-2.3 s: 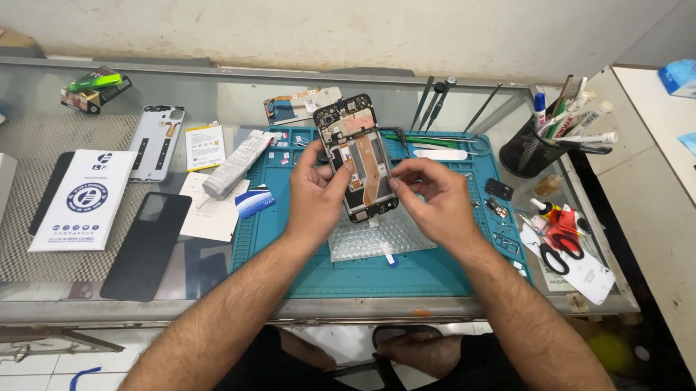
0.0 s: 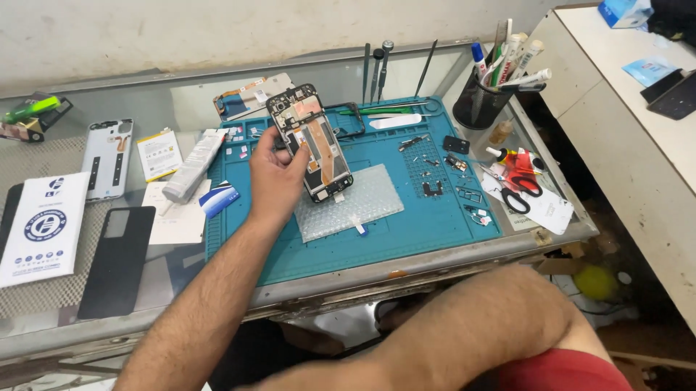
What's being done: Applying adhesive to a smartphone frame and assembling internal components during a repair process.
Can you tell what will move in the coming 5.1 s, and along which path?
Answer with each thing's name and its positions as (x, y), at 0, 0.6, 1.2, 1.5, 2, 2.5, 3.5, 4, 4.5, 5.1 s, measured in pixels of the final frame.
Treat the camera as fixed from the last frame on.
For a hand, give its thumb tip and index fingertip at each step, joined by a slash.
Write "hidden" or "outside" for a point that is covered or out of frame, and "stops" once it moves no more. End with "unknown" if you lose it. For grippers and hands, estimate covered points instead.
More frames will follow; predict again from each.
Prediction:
opened smartphone frame: (310, 143) (317, 144) (318, 144) (316, 145) (321, 147) (323, 147) (329, 154) stops
metal tweezers: (400, 106) hidden hidden hidden (399, 102) (439, 59) (393, 225) (388, 225) (387, 224) (378, 227)
left hand: (306, 147)/(295, 126) (316, 149)/(309, 127) (312, 151)/(287, 121) (312, 152)/(300, 125) (317, 154)/(306, 126) (319, 153)/(309, 127) (322, 158)/(311, 133) (326, 160)/(318, 135) stops

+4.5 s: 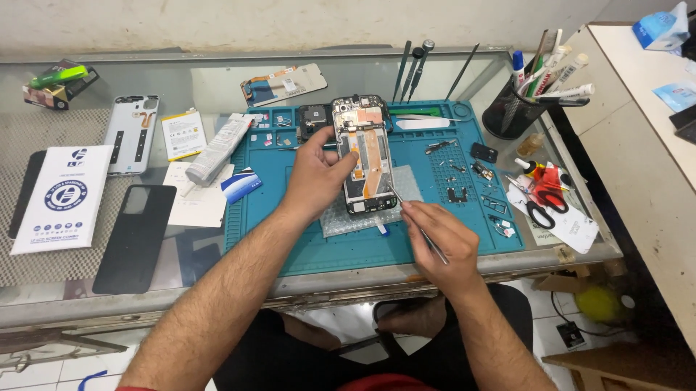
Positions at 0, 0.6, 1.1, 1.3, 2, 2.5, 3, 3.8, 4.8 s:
opened smartphone frame: (364, 153) (363, 153) (362, 153) (363, 150) (354, 143) stops
metal tweezers: (421, 228) (412, 230) (420, 228) (430, 217) (442, 177) (416, 166) (408, 179) (404, 175) (403, 148)
left hand: (359, 156)/(352, 129) (359, 156)/(353, 128) (356, 157)/(348, 130) (358, 156)/(347, 127) (351, 151)/(336, 116) (356, 154)/(343, 118) (359, 155)/(345, 115) (360, 156)/(348, 117) (352, 153)/(340, 119)
right hand: (406, 216)/(399, 207) (400, 217)/(389, 211) (402, 217)/(403, 202) (414, 212)/(413, 197) (424, 178)/(416, 179) (391, 168)/(396, 166) (391, 170)/(391, 167) (392, 170)/(391, 163) (377, 156)/(381, 151)

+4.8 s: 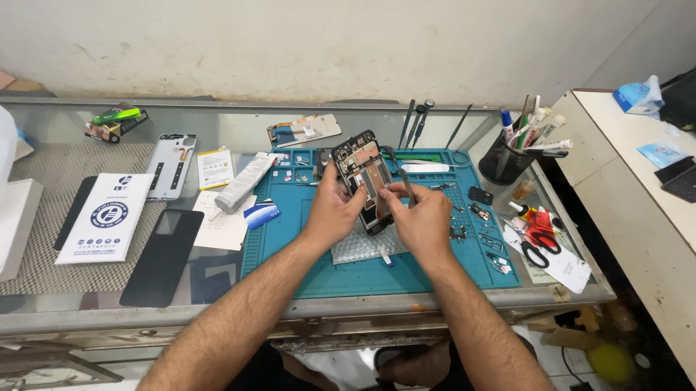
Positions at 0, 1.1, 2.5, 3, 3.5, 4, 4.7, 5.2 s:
opened smartphone frame: (367, 182) (372, 186) (366, 185) (364, 183) (364, 182) (371, 190) (382, 193) (384, 193)
metal tweezers: (408, 187) (409, 198) (386, 221) (382, 220) (409, 180) (426, 155) (439, 160) (439, 160)
left hand: (363, 189)/(354, 161) (368, 194)/(355, 159) (365, 191)/(349, 158) (366, 186)/(354, 154) (356, 184)/(347, 161) (354, 196)/(350, 169) (374, 197)/(371, 169) (363, 198)/(369, 170)
right hand: (385, 193)/(388, 189) (382, 193)/(387, 185) (370, 203)/(367, 198) (368, 203)/(367, 201) (398, 180)/(408, 180) (434, 156)/(433, 153) (378, 199)/(382, 161) (375, 196)/(381, 172)

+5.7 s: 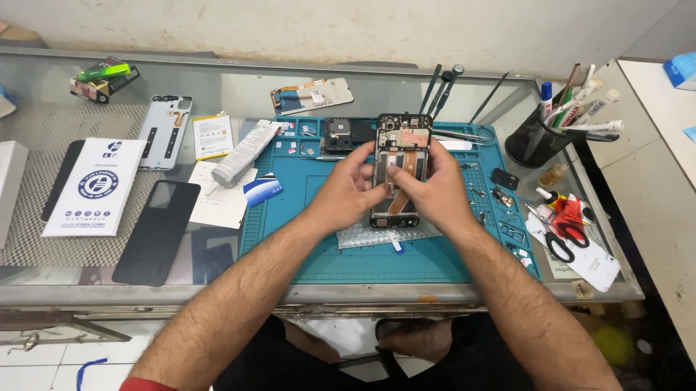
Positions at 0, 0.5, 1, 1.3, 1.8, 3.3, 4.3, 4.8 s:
opened smartphone frame: (399, 171) (402, 171) (402, 172) (403, 173) (400, 173) (368, 138) (372, 136) (383, 164)
white and yellow phone battery: (212, 136) (212, 136) (212, 136) (212, 136) (212, 136) (212, 136) (209, 114) (369, 81)
left hand: (395, 193)/(395, 143) (389, 192)/(393, 144) (393, 194)/(397, 142) (392, 197)/(397, 143) (394, 195)/(392, 143) (349, 165)/(343, 160) (356, 155)/(349, 137) (369, 164)/(362, 134)
right hand: (388, 174)/(401, 154) (387, 166)/(404, 155) (383, 166)/(405, 158) (381, 168)/(402, 160) (384, 168)/(401, 155) (221, 128)/(237, 120) (209, 106)/(218, 109) (379, 65)/(369, 57)

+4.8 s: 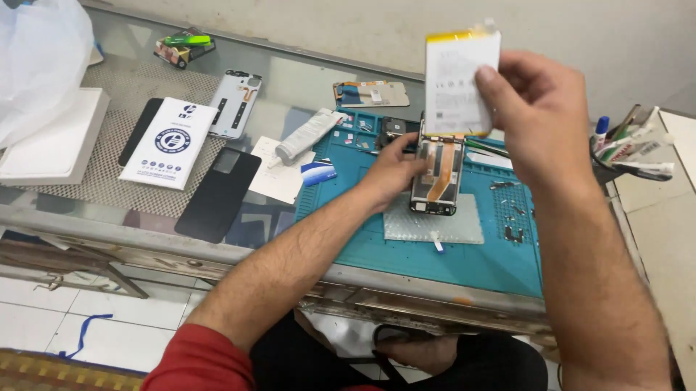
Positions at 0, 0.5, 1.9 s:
white and yellow phone battery: (461, 84) (460, 165) (460, 212)
left hand: (428, 163)/(421, 135) (424, 174)/(427, 136) (443, 170)/(438, 132)
right hand: (480, 70)/(469, 61) (477, 163)/(478, 154) (476, 198)/(477, 206)

